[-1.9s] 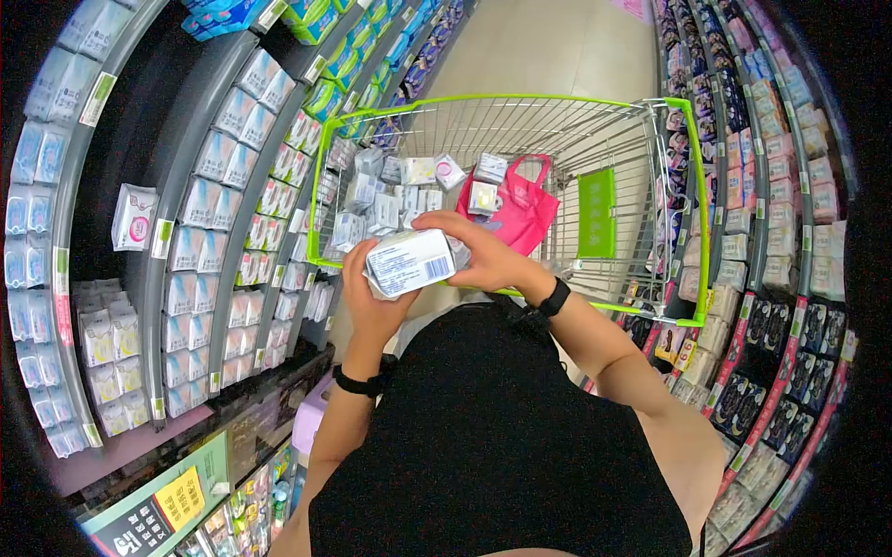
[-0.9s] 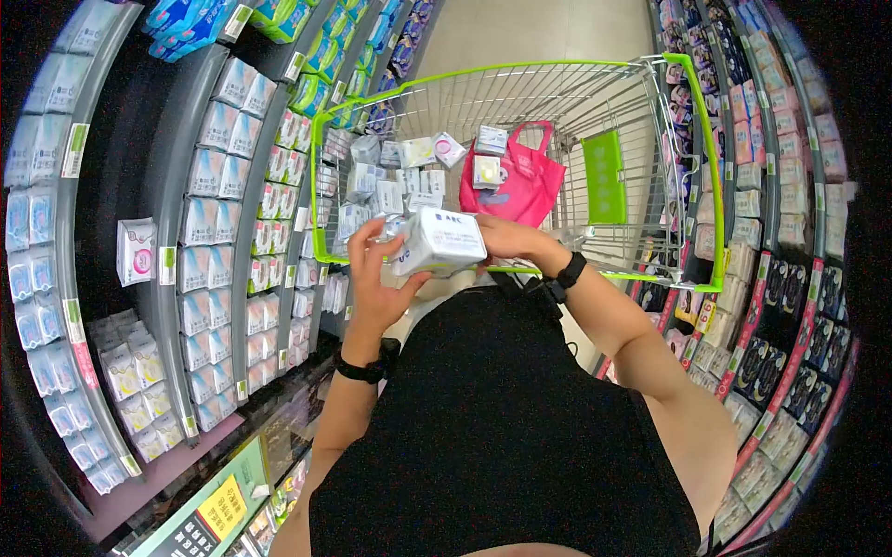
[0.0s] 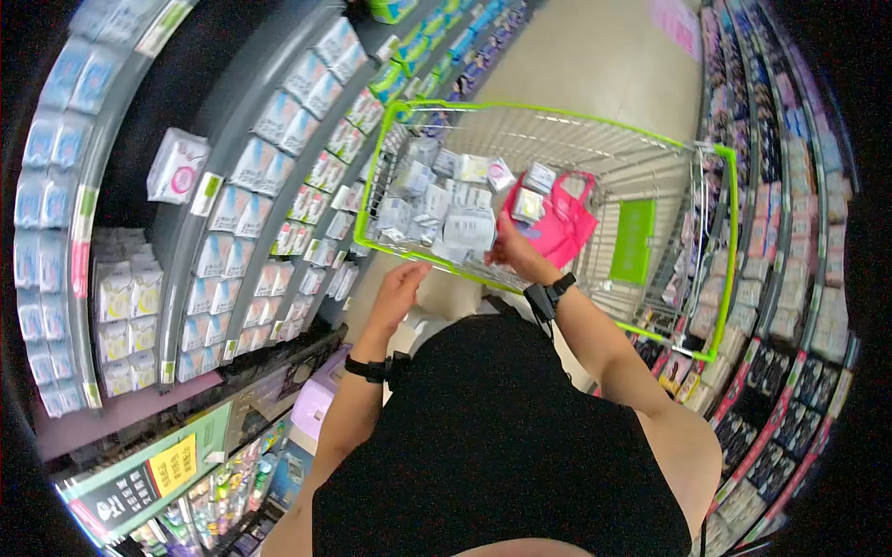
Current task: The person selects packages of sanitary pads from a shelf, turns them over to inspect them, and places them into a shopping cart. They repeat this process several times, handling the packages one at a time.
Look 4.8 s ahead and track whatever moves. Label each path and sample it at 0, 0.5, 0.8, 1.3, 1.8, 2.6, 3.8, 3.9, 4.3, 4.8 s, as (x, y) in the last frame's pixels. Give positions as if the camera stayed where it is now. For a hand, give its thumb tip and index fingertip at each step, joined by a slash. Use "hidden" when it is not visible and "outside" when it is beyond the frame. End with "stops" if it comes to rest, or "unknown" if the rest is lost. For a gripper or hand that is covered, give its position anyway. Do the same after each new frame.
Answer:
white and yellow ABC sanitary pad pack: (113, 297) (113, 297) (113, 297) (116, 299) (119, 300) (308, 337) (526, 288) (520, 296) (440, 292) (339, 346)
left hand: (426, 269)/(431, 272) (349, 299)/(359, 306) (295, 317)/(304, 332) (249, 363)/(259, 366) (259, 363)/(266, 366) (310, 347)/(287, 316) (501, 279)/(493, 251) (485, 269)/(497, 262) (403, 291)/(411, 295) (316, 382)/(320, 307)
right hand: (500, 216)/(485, 249) (397, 250)/(406, 257) (262, 281)/(265, 274) (127, 288)/(107, 249) (138, 295)/(122, 263) (316, 326)/(330, 303) (564, 325)/(560, 284) (551, 328)/(548, 285) (461, 304)/(472, 251) (356, 297)/(360, 309)

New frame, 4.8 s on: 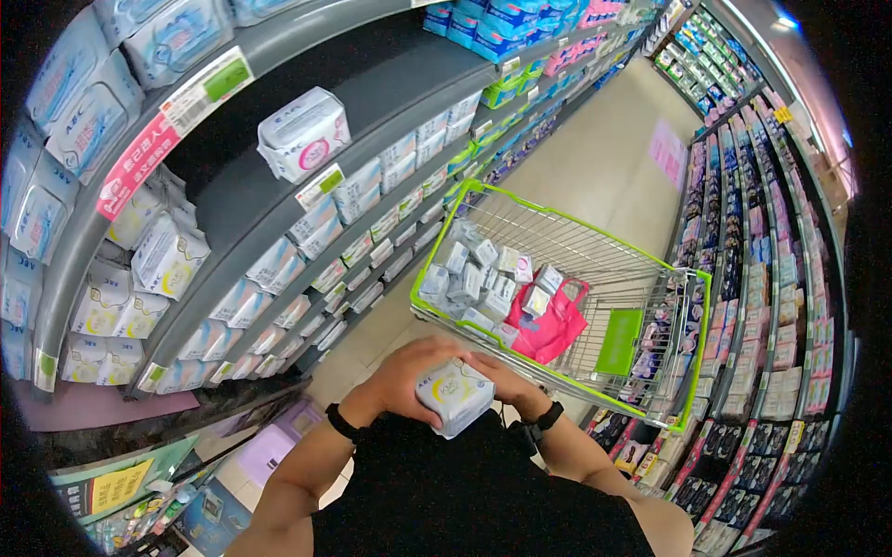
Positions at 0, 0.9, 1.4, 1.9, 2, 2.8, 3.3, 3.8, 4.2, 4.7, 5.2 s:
white and yellow ABC sanitary pad pack: (454, 395) (437, 353) (442, 350) (455, 360) (458, 361) (477, 354) (481, 347) (476, 349) (481, 345) (474, 333) (470, 319)
left hand: (445, 429)/(460, 353) (409, 336)/(423, 329) (413, 345)/(413, 340) (420, 361)/(420, 357) (423, 359)/(423, 357) (451, 351)/(453, 335) (457, 342)/(458, 335) (457, 338)/(456, 334) (461, 337)/(458, 324) (461, 344)/(456, 306) (463, 338)/(455, 289)
right hand: (468, 351)/(449, 364) (464, 366)/(458, 333) (463, 359)/(452, 333) (476, 364)/(461, 341) (479, 369)/(465, 344) (499, 363)/(486, 336) (503, 359)/(495, 326) (493, 365)/(489, 328) (494, 366)/(494, 328) (501, 361)/(498, 329) (490, 347)/(498, 313)

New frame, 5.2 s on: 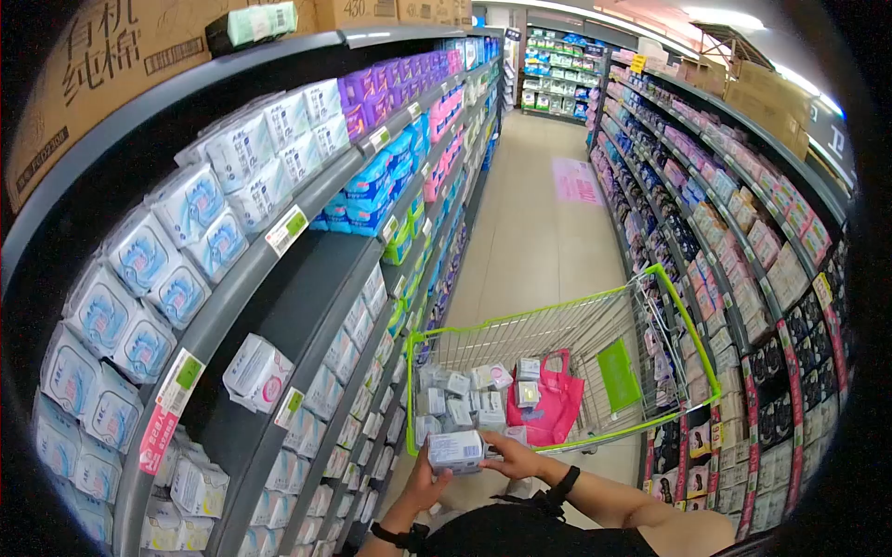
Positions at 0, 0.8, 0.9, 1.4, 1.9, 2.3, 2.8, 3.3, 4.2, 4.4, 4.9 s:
white and yellow ABC sanitary pad pack: (456, 451) (448, 435) (451, 436) (506, 408) (540, 400) (550, 400) (566, 397) (570, 399) (557, 414) (546, 421) (517, 422)
left hand: (452, 470)/(429, 437) (429, 461)/(428, 449) (436, 459)/(431, 457) (463, 420)/(466, 421) (497, 423)/(497, 417) (511, 419)/(502, 418) (567, 420)/(536, 409) (563, 426)/(541, 413) (537, 440)/(529, 438) (521, 442)/(522, 449) (517, 453)/(510, 448)
right hand: (480, 464)/(473, 437) (479, 446)/(475, 423) (481, 442)/(477, 425) (522, 405)/(521, 402) (544, 399)/(529, 388) (554, 402)/(540, 400) (557, 409)/(542, 408) (572, 418)/(552, 398) (560, 406)/(542, 409) (564, 434)/(541, 416) (522, 409)/(521, 427)

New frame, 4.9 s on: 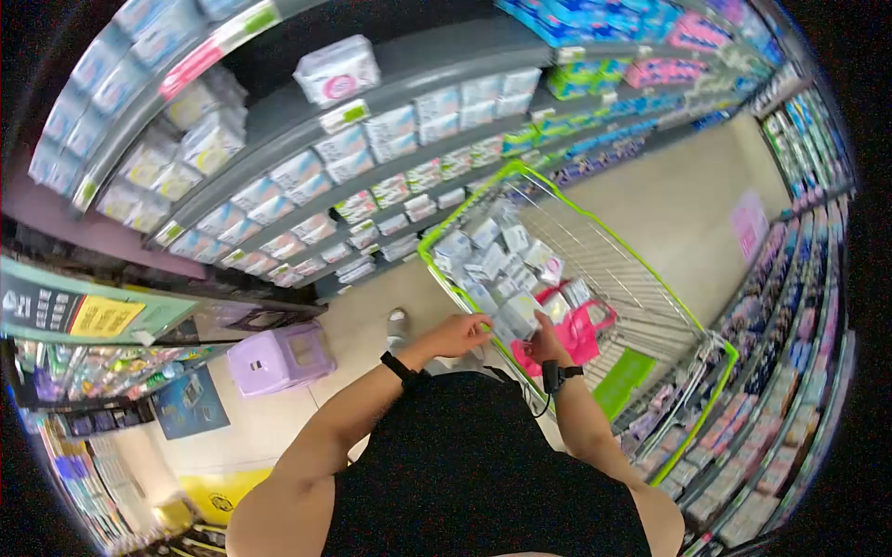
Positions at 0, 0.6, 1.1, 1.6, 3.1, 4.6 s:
white and yellow ABC sanitary pad pack: (520, 315) hidden hidden hidden (532, 270) (532, 270)
white and yellow ABC sanitary pad pack: hidden hidden (195, 115) (198, 107) (398, 287) (548, 349)
left hand: (490, 336)/(490, 327) (362, 274)/(363, 269) (311, 256)/(318, 257) (281, 259)/(289, 261) (390, 308)/(398, 266) (529, 365)/(541, 332)
right hand: (536, 311)/(519, 324) (463, 212)/(436, 241) (212, 106)/(216, 85) (206, 105)/(209, 84) (419, 317)/(443, 281) (571, 331)/(545, 342)

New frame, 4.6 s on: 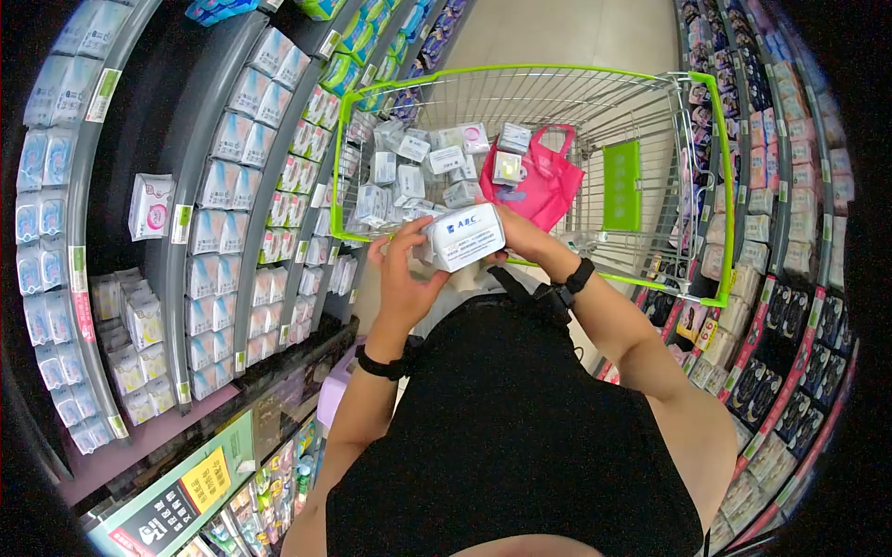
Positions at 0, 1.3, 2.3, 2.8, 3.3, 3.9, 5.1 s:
white and yellow ABC sanitary pad pack: (466, 237) (470, 229) (450, 219) (439, 226) (440, 228) (433, 220) (425, 210)
left hand: (450, 271)/(423, 238) (471, 258)/(442, 218) (455, 253)/(416, 217) (451, 257)/(416, 224) (436, 249)/(401, 221) (405, 232)/(398, 234) (378, 254)/(387, 255)
right hand: (478, 200)/(466, 229) (499, 192)/(500, 230) (491, 232)/(478, 191) (475, 244)/(467, 203) (473, 233)/(469, 195) (467, 239)/(456, 217) (451, 205)/(448, 220)

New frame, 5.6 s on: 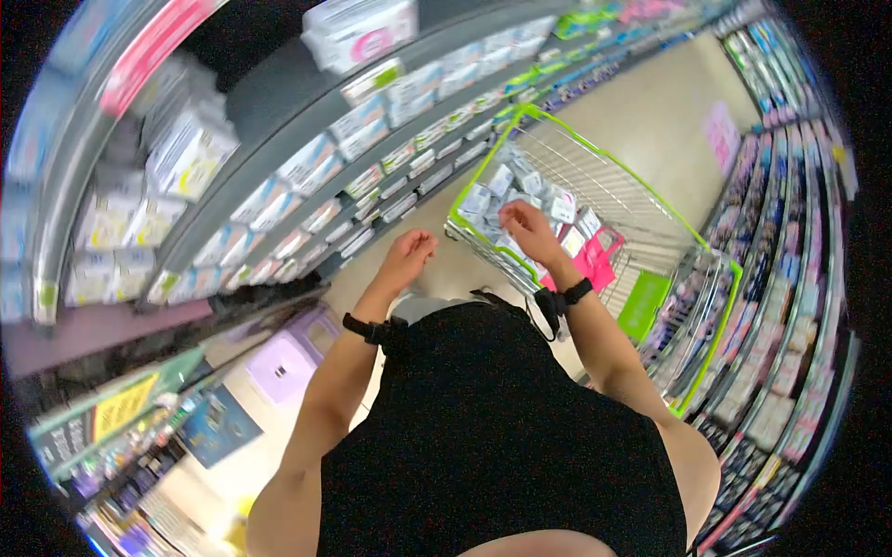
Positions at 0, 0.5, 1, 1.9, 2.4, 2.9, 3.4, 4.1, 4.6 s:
white and yellow ABC sanitary pad pack: hidden hidden hidden (476, 271) (535, 326) (627, 387) (631, 485) (584, 554) outside
left hand: (434, 241)/(435, 245) (328, 237)/(332, 238) (281, 261)/(287, 262) (402, 238)/(395, 231) (518, 330)/(551, 291) (603, 367)/(619, 347) (623, 471)/(642, 465) (586, 543)/(590, 548) outside
right hand: (503, 219)/(501, 216) (208, 124)/(197, 104) (180, 53)/(180, 45) (506, 281)/(499, 220) (580, 322)/(546, 301) (650, 425)/(651, 394) (620, 508)/(636, 501) outside outside

